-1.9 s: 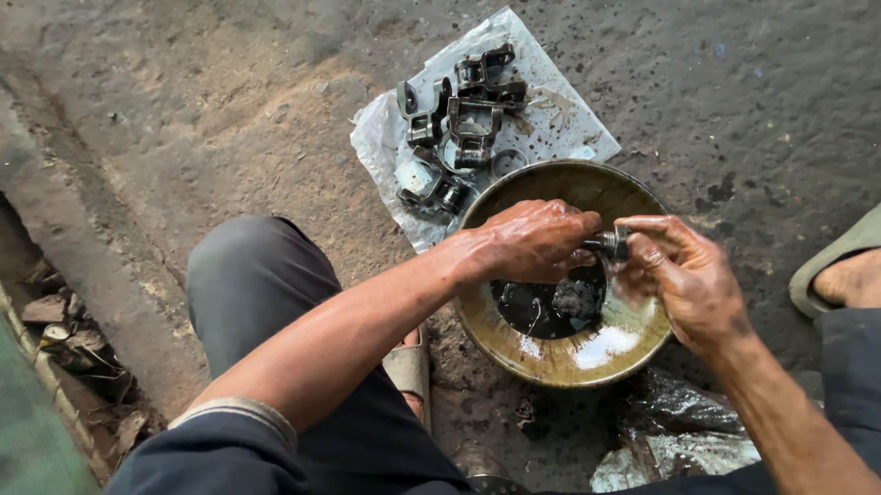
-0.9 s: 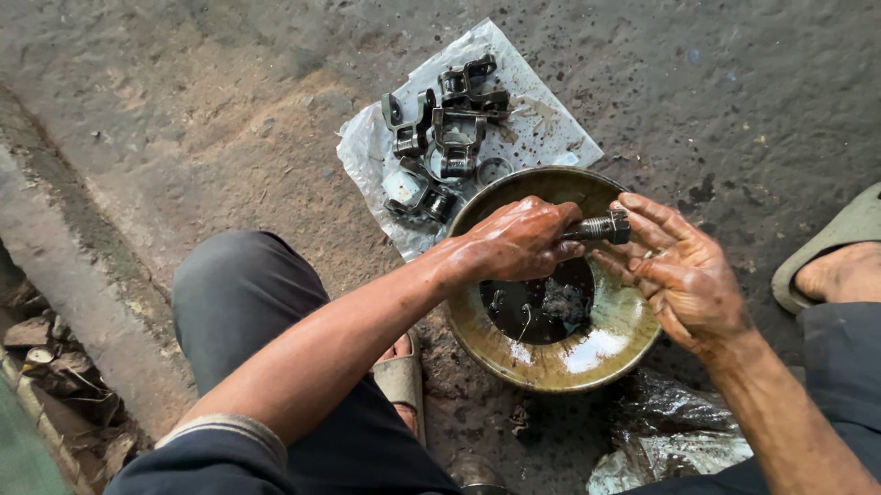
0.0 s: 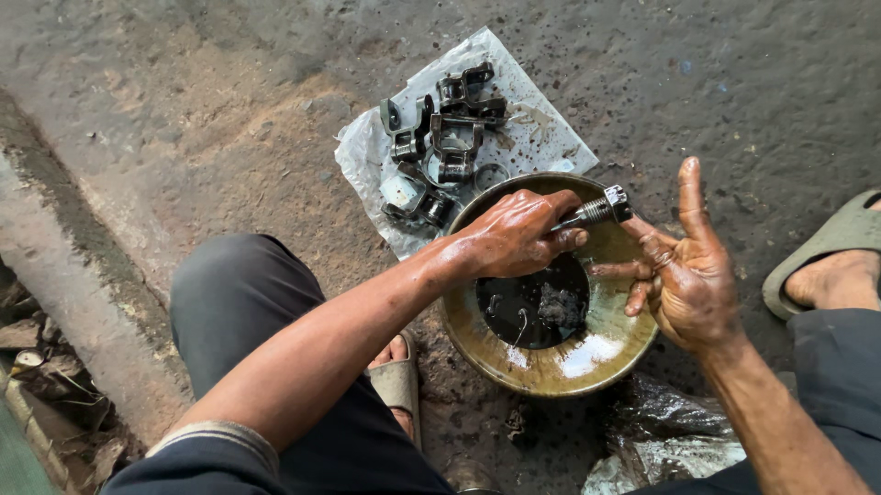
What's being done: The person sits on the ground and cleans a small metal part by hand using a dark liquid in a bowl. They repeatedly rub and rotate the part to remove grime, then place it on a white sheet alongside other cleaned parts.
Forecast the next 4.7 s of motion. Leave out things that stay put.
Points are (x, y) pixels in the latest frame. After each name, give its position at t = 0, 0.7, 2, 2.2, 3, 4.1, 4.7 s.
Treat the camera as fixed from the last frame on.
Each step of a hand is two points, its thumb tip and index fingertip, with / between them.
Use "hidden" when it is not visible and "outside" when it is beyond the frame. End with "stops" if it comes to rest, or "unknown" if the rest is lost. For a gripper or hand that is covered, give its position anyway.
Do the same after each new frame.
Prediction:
threaded metal bolt with nut: (595, 212) (577, 243) (570, 239) (568, 240) (565, 247) (574, 248) (565, 236)
left hand: (584, 238)/(576, 213) (574, 266)/(566, 246) (564, 257)/(555, 241) (567, 259)/(556, 239) (554, 271)/(548, 252) (555, 268)/(548, 249) (556, 255)/(542, 243)
right hand: (653, 238)/(701, 161) (606, 270)/(595, 246) (617, 248)/(610, 203) (603, 247)/(614, 194) (590, 263)/(580, 236) (610, 259)/(623, 200) (618, 235)/(593, 224)

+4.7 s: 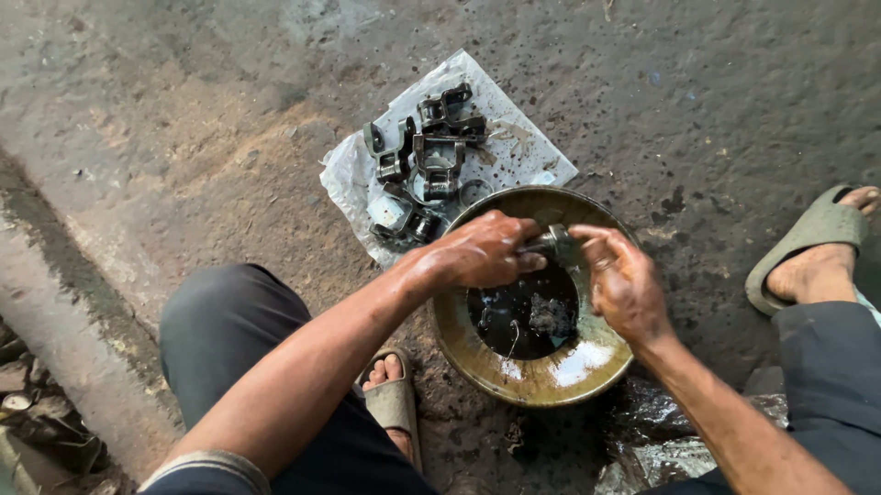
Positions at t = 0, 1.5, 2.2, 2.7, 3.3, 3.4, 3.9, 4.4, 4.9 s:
threaded metal bolt with nut: (548, 245) (550, 256) (548, 256) (543, 258) (534, 266) (537, 264) stops
left hand: (540, 263)/(526, 253) (534, 275)/(528, 258) (539, 277)/(531, 258) (537, 277)/(532, 260) (532, 289)/(527, 262) (533, 283)/(527, 246) (532, 289)/(538, 175) (527, 286)/(536, 177) (526, 283)/(537, 178)
right hand: (597, 241)/(574, 231) (575, 275)/(570, 243) (576, 272)/(580, 211) (564, 280)/(570, 218) (565, 269)/(552, 248) (578, 269)/(573, 260) (583, 273)/(581, 260) (588, 263)/(570, 239) (570, 281)/(568, 243)

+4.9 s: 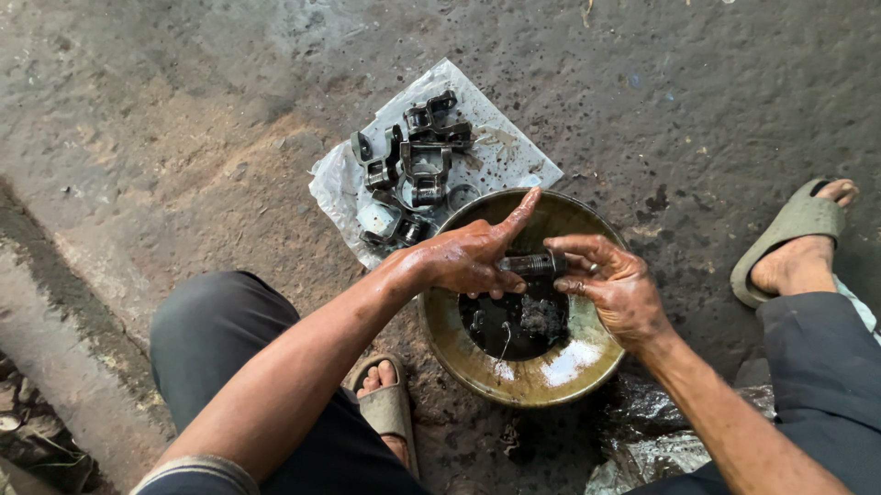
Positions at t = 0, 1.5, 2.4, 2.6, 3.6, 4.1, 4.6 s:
right hand: (559, 283)/(556, 245) (590, 263)/(586, 247) (576, 280)/(578, 221) (595, 254)/(578, 215) (559, 274)/(543, 254) (573, 251)/(550, 251) (571, 292)/(562, 263)

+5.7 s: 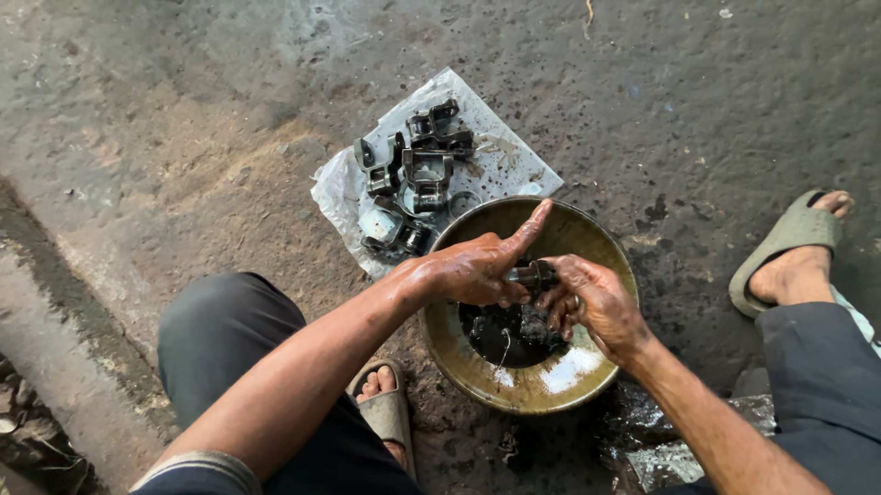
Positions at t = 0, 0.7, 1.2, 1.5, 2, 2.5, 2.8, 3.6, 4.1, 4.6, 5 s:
right hand: (564, 264)/(536, 263) (592, 271)/(585, 247) (565, 291)/(555, 256) (598, 238)/(576, 239) (575, 252)/(542, 263) (592, 276)/(577, 251) (591, 262)/(576, 239) (580, 279)/(579, 240) (586, 252)/(563, 263) (567, 282)/(551, 267) (581, 273)/(565, 248)

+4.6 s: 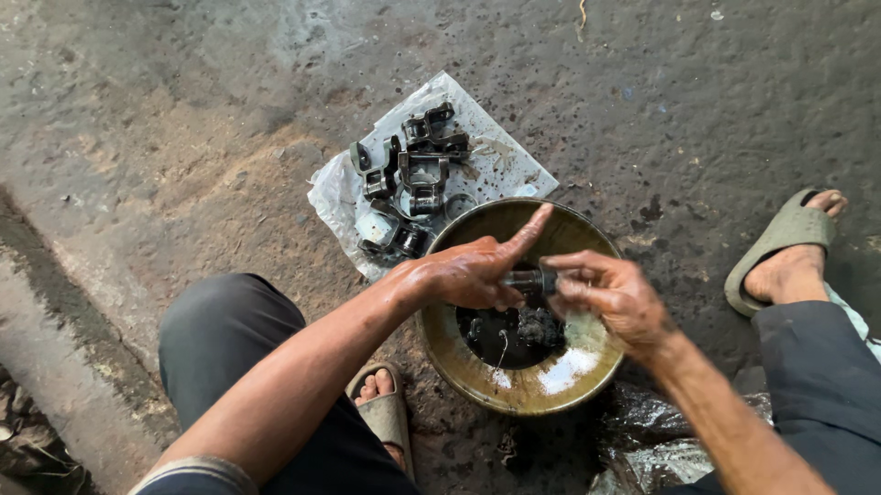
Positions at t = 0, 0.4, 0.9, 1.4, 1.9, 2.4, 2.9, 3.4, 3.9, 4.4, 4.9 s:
right hand: (565, 285)/(549, 270) (579, 276)/(563, 251) (617, 246)/(578, 255) (577, 268)/(555, 248) (562, 262)/(534, 266) (596, 255)/(558, 261) (581, 287)/(590, 295) (581, 283)/(571, 258) (580, 269)/(561, 258) (565, 300)/(559, 264) (608, 248)/(575, 252)

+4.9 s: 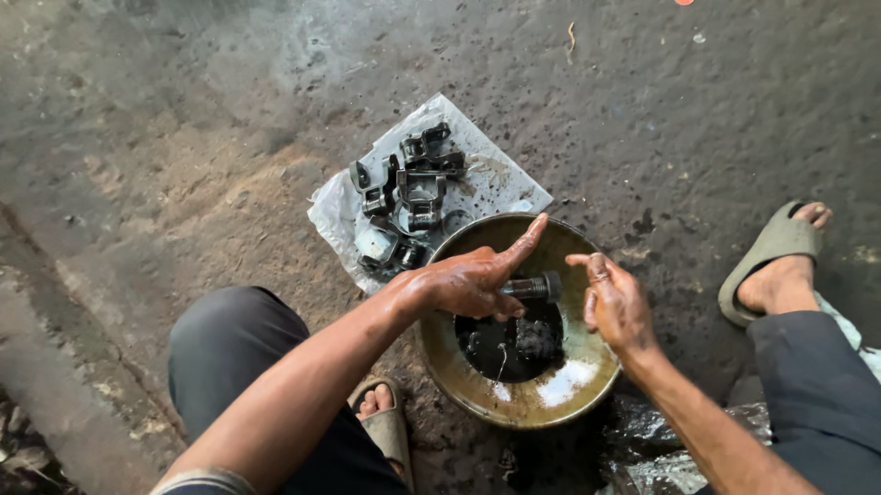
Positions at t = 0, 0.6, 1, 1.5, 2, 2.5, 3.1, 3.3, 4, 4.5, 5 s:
left hand: (520, 309)/(537, 208) (517, 307)/(537, 208) (517, 309)/(537, 208) (519, 306)/(537, 205) (518, 308)/(546, 208) (516, 306)/(542, 208) (513, 302)/(535, 205) (507, 300)/(545, 204) (515, 310)/(548, 210) (510, 304)/(535, 207) (525, 305)/(541, 261)
right hand: (601, 257)/(570, 261) (554, 318)/(541, 271) (566, 290)/(560, 258) (568, 293)/(561, 239) (562, 290)/(544, 277) (572, 294)/(565, 275) (564, 302)/(561, 287) (573, 297)/(583, 247) (582, 274)/(546, 276) (596, 250)/(572, 257) (583, 272)/(568, 257)

